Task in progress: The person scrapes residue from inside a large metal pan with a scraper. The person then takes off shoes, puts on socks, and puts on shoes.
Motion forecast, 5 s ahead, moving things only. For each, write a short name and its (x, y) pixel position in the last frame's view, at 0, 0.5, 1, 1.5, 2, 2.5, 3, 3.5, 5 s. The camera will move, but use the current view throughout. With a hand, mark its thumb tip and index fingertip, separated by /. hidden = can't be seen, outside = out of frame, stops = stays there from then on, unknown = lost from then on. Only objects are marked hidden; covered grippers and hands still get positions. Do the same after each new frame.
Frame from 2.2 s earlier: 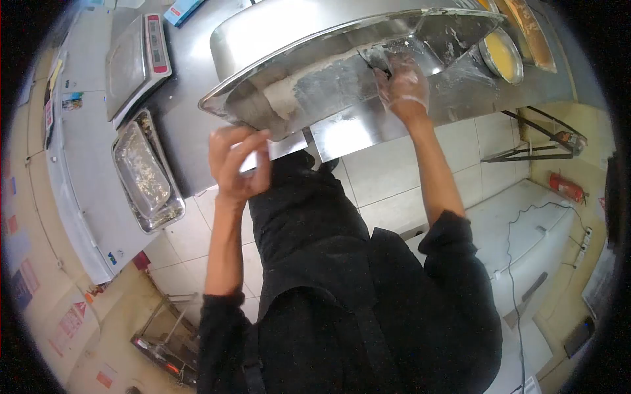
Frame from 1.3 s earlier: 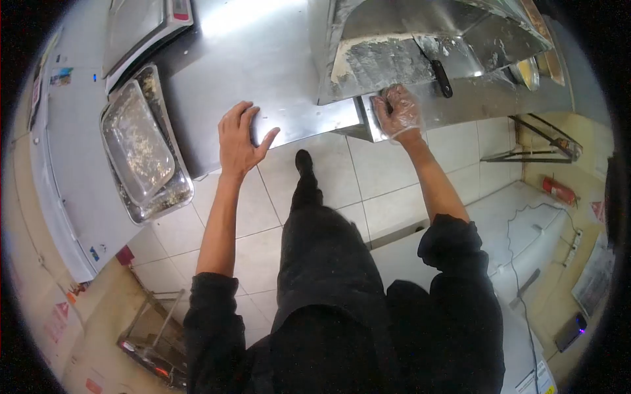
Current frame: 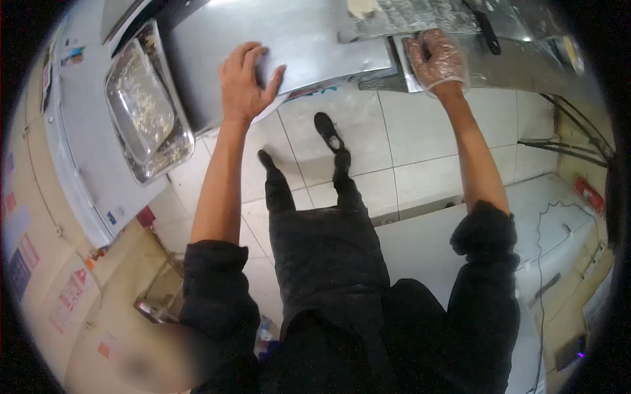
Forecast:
black sock: (266, 160) (266, 160) (266, 160) (266, 160) (266, 160) (384, 177) (368, 166) (558, 181) (476, 270)
right hand: (409, 42)/(419, 42) (409, 40)/(421, 42) (415, 41)/(424, 44) (412, 41)/(424, 44) (360, 162)/(367, 156) (362, 188)/(362, 185) (373, 177)/(378, 176) (550, 184)/(555, 182) (467, 228)/(470, 225)

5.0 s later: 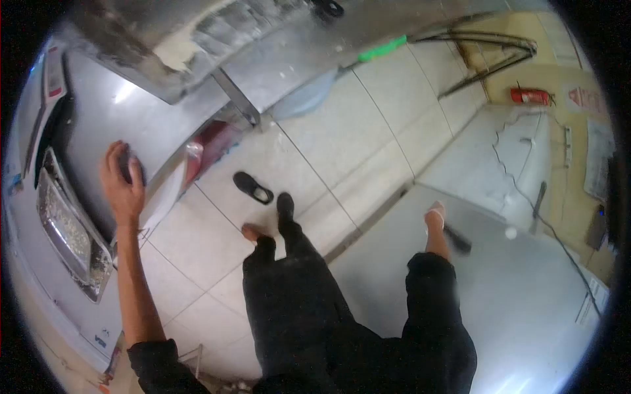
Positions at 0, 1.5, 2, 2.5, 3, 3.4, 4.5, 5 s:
black sock: (456, 239) (358, 152) stops
right hand: (426, 207)/(428, 201) (388, 218)/(390, 216) (356, 223)/(356, 219) (349, 226)/(350, 221) (349, 228)/(347, 223) (344, 230)/(343, 226) (322, 226)/(322, 222) (323, 226)/(323, 222)

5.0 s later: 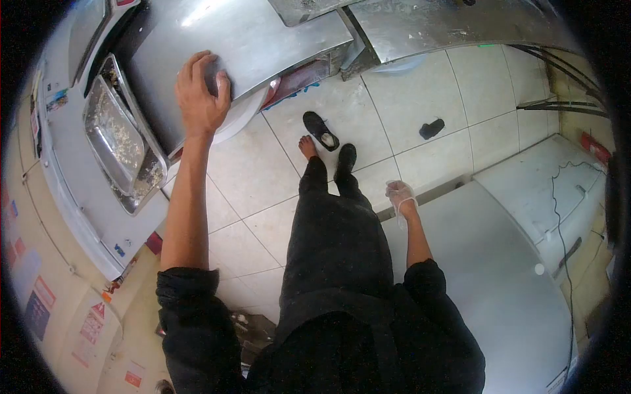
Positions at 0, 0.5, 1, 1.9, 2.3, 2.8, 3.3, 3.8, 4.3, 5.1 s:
black shoe: (320, 131) (320, 131) (320, 131) (320, 131) (320, 131) (320, 131) (320, 131) (320, 131) (320, 131) (349, 149)
right hand: (387, 190)/(388, 186) (385, 188)/(386, 186) (386, 188)/(388, 184) (363, 171)/(364, 166) (364, 184)/(359, 168) (358, 178)/(352, 166) (388, 203)/(389, 200) (380, 201)/(379, 197) (346, 148)/(352, 132) (359, 139)/(360, 134)

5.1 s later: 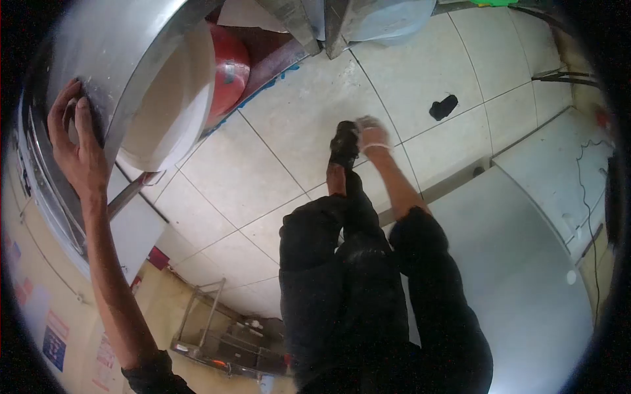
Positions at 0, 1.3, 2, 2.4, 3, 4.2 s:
black shoe: (344, 145) (392, 102) (448, 98) (418, 118) (371, 116) (357, 114)
black sock: (443, 107) (443, 107) (443, 107) (443, 107) (443, 107) (410, 127)
left hand: (81, 100)/(77, 82) (52, 188)/(33, 167) (62, 179)/(43, 166) (62, 175)/(45, 162) (69, 157)/(51, 147) (83, 118)/(66, 108)
right hand: (354, 130)/(356, 123) (383, 126)/(380, 118) (436, 127)/(439, 125) (444, 131)/(442, 127) (411, 118)/(411, 118) (412, 138)/(413, 139)

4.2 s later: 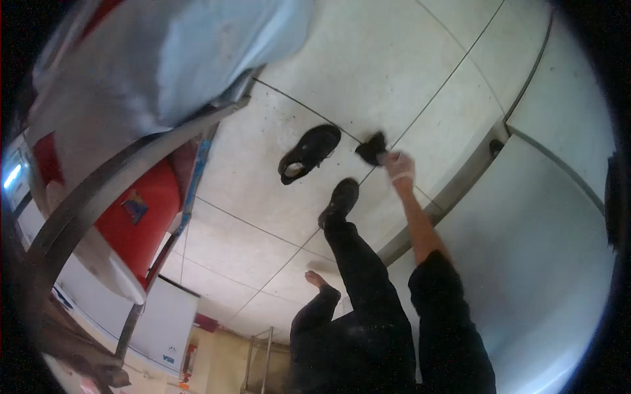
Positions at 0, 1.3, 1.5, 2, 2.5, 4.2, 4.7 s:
black sock: (372, 149) (338, 257) (322, 267) (273, 300) (289, 339) (247, 328) (232, 328)
left hand: (63, 340)/(53, 330) (61, 348)/(49, 338) (81, 369)/(72, 366) (306, 295)/(296, 282) (293, 322)/(295, 308) (279, 298)/(289, 290) (225, 294)/(227, 291)
right hand: (383, 160)/(386, 160) (356, 252)/(364, 249) (340, 263)/(350, 257) (313, 300)/(318, 300) (327, 299)/(333, 287) (284, 312)/(284, 307) (295, 310)/(300, 300)

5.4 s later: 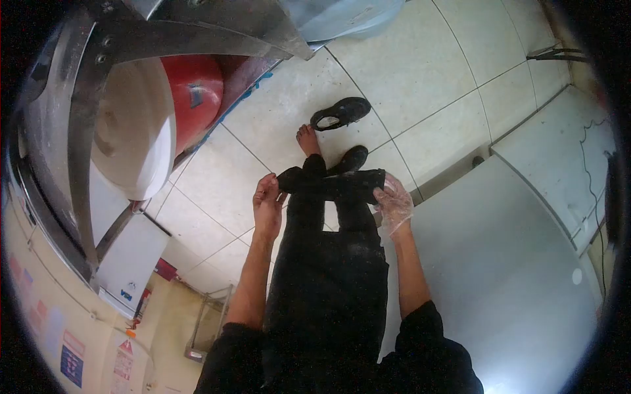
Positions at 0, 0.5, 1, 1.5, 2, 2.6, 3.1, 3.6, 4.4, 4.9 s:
black sock: (330, 184) (344, 195) (381, 199) (345, 204) (349, 210) (354, 214) (328, 230) (319, 250) (302, 244) (296, 251)
left hand: (274, 180)/(275, 175) (296, 193)/(297, 181) (308, 193)/(296, 184) (345, 215)/(339, 205) (343, 219)/(337, 217) (357, 236)/(347, 232) (320, 244)/(309, 237) (311, 264)/(308, 248) (299, 255)/(289, 248) (294, 250)/(282, 236)
right hand: (377, 190)/(382, 176) (382, 194)/(396, 173) (392, 199)/(408, 179) (354, 224)/(355, 192) (363, 214)/(365, 199) (366, 223)/(368, 210) (345, 239)/(347, 230) (325, 267)/(321, 261) (314, 267)/(313, 258) (306, 275)/(304, 272)

